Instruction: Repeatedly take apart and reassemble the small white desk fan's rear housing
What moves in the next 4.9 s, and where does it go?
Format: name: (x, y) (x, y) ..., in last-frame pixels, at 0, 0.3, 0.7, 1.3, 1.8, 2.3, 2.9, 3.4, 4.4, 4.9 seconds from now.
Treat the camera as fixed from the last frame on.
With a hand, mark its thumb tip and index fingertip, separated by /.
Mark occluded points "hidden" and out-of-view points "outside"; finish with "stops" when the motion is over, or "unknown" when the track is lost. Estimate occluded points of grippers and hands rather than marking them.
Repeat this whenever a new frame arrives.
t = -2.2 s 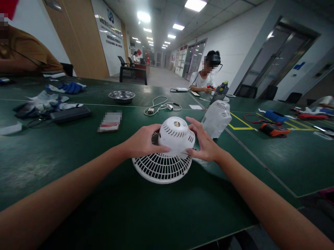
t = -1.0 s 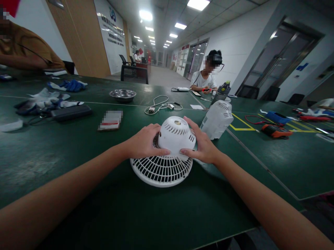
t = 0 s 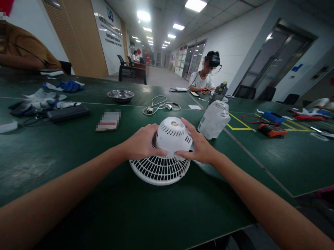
white round fan grille with motor: (160, 164) (168, 155) (168, 156) (168, 155) (168, 147) (166, 144) (168, 131) (168, 134) (164, 132) (165, 132)
white vented motor cover: (174, 135) (175, 134) (174, 136) (174, 137) (176, 129) (177, 127) (181, 134) (191, 126) (197, 129) (197, 129)
white vented motor cover: (216, 117) (216, 117) (216, 117) (216, 117) (216, 117) (216, 117) (216, 117) (216, 117) (222, 113) (204, 106)
white vented motor cover with label: (209, 132) (209, 132) (209, 132) (209, 132) (209, 132) (209, 132) (209, 132) (209, 132) (209, 123) (199, 120)
left hand: (166, 152)/(167, 131) (167, 145)/(168, 117) (171, 155)/(172, 118) (171, 160)/(171, 121) (163, 140)/(161, 117) (151, 127)/(151, 121) (153, 128)/(152, 128) (153, 131)/(151, 129) (151, 130)/(149, 128) (151, 129)/(149, 128)
right hand: (178, 156)/(181, 117) (182, 152)/(184, 118) (181, 154)/(180, 121) (180, 156)/(179, 122) (188, 142)/(185, 115) (181, 146)/(187, 115) (186, 130)/(180, 133) (191, 131)/(199, 116) (213, 120)/(229, 116) (196, 124)/(211, 111)

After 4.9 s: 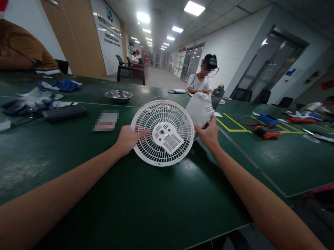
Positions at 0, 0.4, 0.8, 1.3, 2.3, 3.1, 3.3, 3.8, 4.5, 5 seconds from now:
white round fan grille with motor: (162, 133) (162, 133) (162, 133) (162, 133) (163, 133) (165, 138) (161, 143) (160, 146) stops
white vented motor cover: (194, 131) (205, 130) (205, 130) (208, 132) stops
white vented motor cover: (201, 108) (217, 111) (218, 111) (207, 108) (182, 123) (182, 123) (182, 123) (185, 125) (187, 122) (173, 125)
white vented motor cover with label: (196, 122) (210, 123) (210, 122) (211, 122) (212, 118) stops
left hand: (149, 131)/(147, 129) (148, 131)/(147, 129) (148, 131)/(146, 130) (149, 131)/(147, 129) (149, 131)/(147, 130) (135, 117)/(146, 128) (141, 123)/(147, 129) (148, 129)/(149, 133) stops
right hand: (193, 125)/(208, 113) (210, 122)/(226, 115) (215, 117)/(229, 112) (202, 123)/(218, 111) (179, 133)/(173, 142) (185, 135)/(190, 128) (179, 143)/(186, 132) (188, 132)/(192, 121) (198, 122)/(191, 124) (182, 140)/(188, 121)

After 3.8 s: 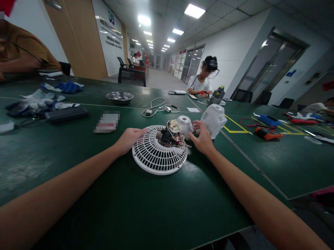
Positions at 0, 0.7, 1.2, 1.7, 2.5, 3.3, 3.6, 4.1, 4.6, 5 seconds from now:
white round fan grille with motor: (160, 147) (160, 148) (160, 149) (160, 161) (159, 162) (159, 162) (159, 161) (166, 155) stops
white vented motor cover: (185, 126) (187, 123) (174, 127) (172, 136) stops
left hand: (149, 130)/(149, 134) (148, 131)/(149, 131) (149, 130)/(149, 124) (165, 150)/(163, 132) (165, 150)/(163, 134) (165, 150)/(164, 135) (164, 150)/(163, 133) (166, 156)/(163, 116) (168, 154)/(167, 120) (167, 156)/(167, 121)
right hand: (188, 134)/(192, 122) (199, 124)/(191, 125) (182, 141)/(188, 122) (180, 150)/(182, 124) (177, 151)/(180, 121) (174, 152)/(178, 121) (176, 151)/(179, 121) (179, 154)/(181, 122) (179, 155)/(179, 123) (180, 155)/(178, 124)

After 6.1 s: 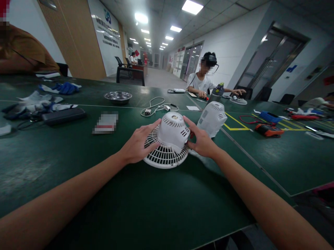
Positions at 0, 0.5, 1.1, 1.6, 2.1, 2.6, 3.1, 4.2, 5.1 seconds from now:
white round fan grille with motor: (165, 149) (163, 146) (171, 127) (167, 132) (167, 133) (161, 130) stops
white vented motor cover: (208, 132) (208, 132) (208, 132) (208, 132) (208, 132) (206, 127) (205, 123) (208, 121) (209, 121)
white vented motor cover: (174, 131) (174, 130) (187, 119) (180, 134) (189, 126) (194, 130) (194, 130) (203, 128) (204, 130)
white vented motor cover with label: (213, 118) (213, 118) (213, 118) (213, 118) (213, 118) (214, 116) (211, 113) (217, 107) (218, 108)
left hand: (160, 143)/(159, 119) (149, 128)/(149, 121) (142, 123)/(145, 117) (153, 134)/(152, 133) (153, 133)/(150, 134) (149, 130)/(146, 131) stops
right hand: (187, 142)/(182, 117) (179, 145)/(184, 117) (189, 128)/(182, 124) (185, 131)/(176, 136) (189, 128)/(193, 118) (202, 124)/(209, 112) (203, 126)/(215, 120) (209, 121)/(222, 114) (214, 117)/(226, 109)

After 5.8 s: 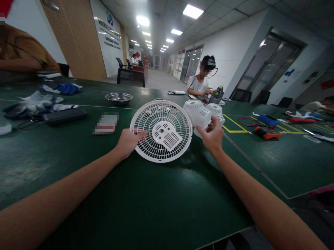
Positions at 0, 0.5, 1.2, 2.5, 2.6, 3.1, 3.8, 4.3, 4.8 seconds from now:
white round fan grille with motor: (161, 131) (161, 131) (161, 131) (167, 132) (168, 132) (159, 147) (159, 148) stops
white vented motor cover: (216, 114) (216, 114) (209, 120) stops
white vented motor cover with label: (198, 115) (186, 130) (186, 127) (186, 127) (186, 127) (186, 127) (185, 128) (186, 123) (172, 129)
left hand: (148, 133)/(146, 132) (148, 133)/(147, 132) (148, 133)/(146, 132) (146, 128)/(148, 129) (143, 127)/(147, 129) (144, 129)/(147, 132) stops
right hand: (197, 126)/(208, 115) (185, 141)/(194, 138) (205, 126)/(220, 118) (188, 132)/(181, 134) (188, 131)/(184, 133) (174, 148)/(178, 131) (185, 139)/(191, 122) (197, 126)/(192, 122) (180, 142)/(190, 119)

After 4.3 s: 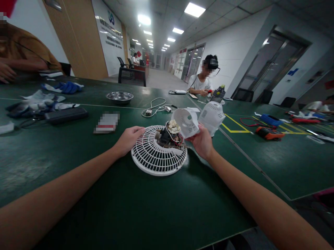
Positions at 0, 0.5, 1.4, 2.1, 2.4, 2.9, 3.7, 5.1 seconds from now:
white round fan grille with motor: (159, 149) (159, 150) (159, 160) (158, 163) (158, 163) (161, 155) (163, 156) (164, 156)
white vented motor cover with label: (186, 122) (172, 129) (171, 136) stops
left hand: (146, 130)/(148, 129) (146, 130)/(148, 130) (163, 151)/(162, 131) (164, 151)/(163, 135) (164, 152)/(164, 134) (158, 141)/(160, 129) (168, 156)/(163, 116) (165, 155)/(163, 120)
right hand: (198, 125)/(193, 122) (181, 142)/(191, 118) (176, 153)/(180, 124) (176, 153)/(177, 124) (176, 152)/(177, 123) (177, 154)/(181, 122) (176, 156)/(180, 121) (182, 153)/(178, 123)

